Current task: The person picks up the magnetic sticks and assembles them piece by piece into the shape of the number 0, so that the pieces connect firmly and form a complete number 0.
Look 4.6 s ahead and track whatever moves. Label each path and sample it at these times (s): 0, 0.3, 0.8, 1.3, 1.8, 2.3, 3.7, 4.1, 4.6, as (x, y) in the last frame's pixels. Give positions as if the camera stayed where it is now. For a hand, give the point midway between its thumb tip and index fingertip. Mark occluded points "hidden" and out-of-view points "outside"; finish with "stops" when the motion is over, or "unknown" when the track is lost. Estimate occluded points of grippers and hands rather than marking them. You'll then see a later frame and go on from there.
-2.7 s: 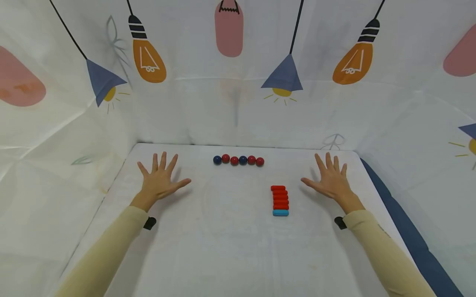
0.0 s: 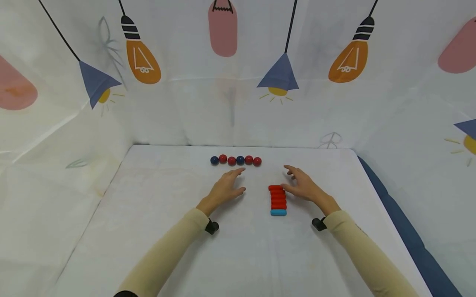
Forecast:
red magnetic stick: (276, 188) (276, 188) (276, 188) (276, 186) (274, 185) (268, 183) (245, 182) (240, 182) (239, 184)
left hand: (246, 180) (257, 184) (267, 186) (268, 184) (268, 185) (267, 185) (241, 183) (237, 183) (235, 185)
right hand: (285, 177) (283, 180) (282, 187) (281, 187) (280, 186) (274, 185) (249, 183) (243, 184) (241, 185)

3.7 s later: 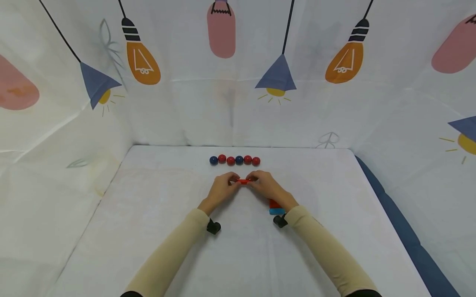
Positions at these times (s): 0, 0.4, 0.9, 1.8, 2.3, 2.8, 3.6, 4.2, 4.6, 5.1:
right hand: (247, 183) (242, 183) (240, 185) (238, 185) (238, 185) (237, 185) (237, 185) (244, 174) (254, 157) (254, 159)

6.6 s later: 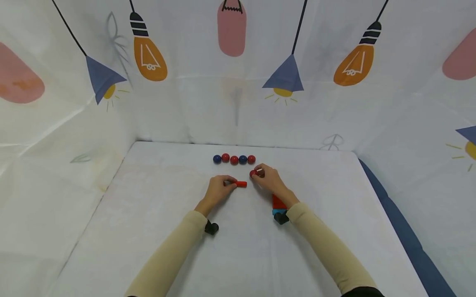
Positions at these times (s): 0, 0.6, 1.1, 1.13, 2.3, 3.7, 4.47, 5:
red magnetic ball: (254, 174) (255, 181) (256, 185) (256, 185) (252, 184) stops
left hand: (237, 184) (236, 185) (237, 185) (237, 185) (237, 185) (236, 184) (235, 182) (227, 175)
right hand: (254, 174) (255, 182) (257, 186) (257, 186) (252, 184) stops

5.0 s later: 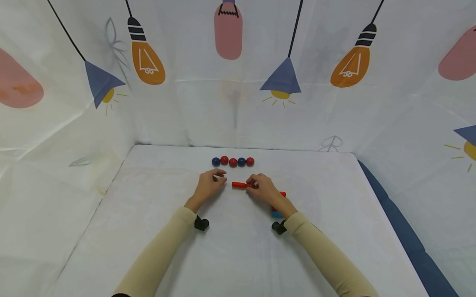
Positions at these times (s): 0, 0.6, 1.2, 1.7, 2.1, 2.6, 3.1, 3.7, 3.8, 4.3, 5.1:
dark blue magnetic ball: (216, 162) (216, 162) (216, 161) (215, 162) (214, 165) (215, 169) (219, 174) (224, 180) (225, 180) (226, 184) (226, 185)
left hand: (226, 177) (215, 166) (216, 162) (215, 163) (213, 165) (214, 169) (218, 175) (222, 181) (223, 182) (224, 185) (224, 185)

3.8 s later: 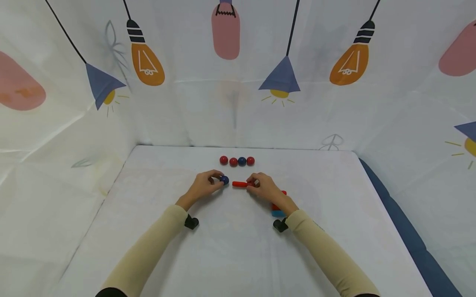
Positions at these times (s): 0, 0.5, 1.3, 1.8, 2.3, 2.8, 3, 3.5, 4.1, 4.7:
red magnetic stick: (283, 193) (283, 193) (283, 193) (283, 193) (283, 193) (283, 193) (283, 193) (279, 193) (277, 186) (263, 188)
right hand: (247, 187) (246, 187) (245, 186) (245, 185) (248, 183) (270, 183) (277, 189) (283, 194) (280, 188) (267, 190)

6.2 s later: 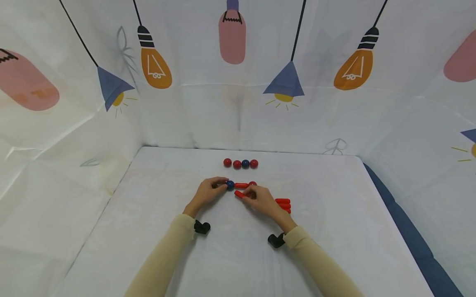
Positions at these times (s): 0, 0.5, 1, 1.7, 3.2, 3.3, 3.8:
red magnetic stick: (241, 196) (239, 193) (237, 193) (235, 195) (230, 197) stops
right hand: (243, 199) (240, 196) (239, 196) (237, 200) (230, 200) (230, 200) (244, 176)

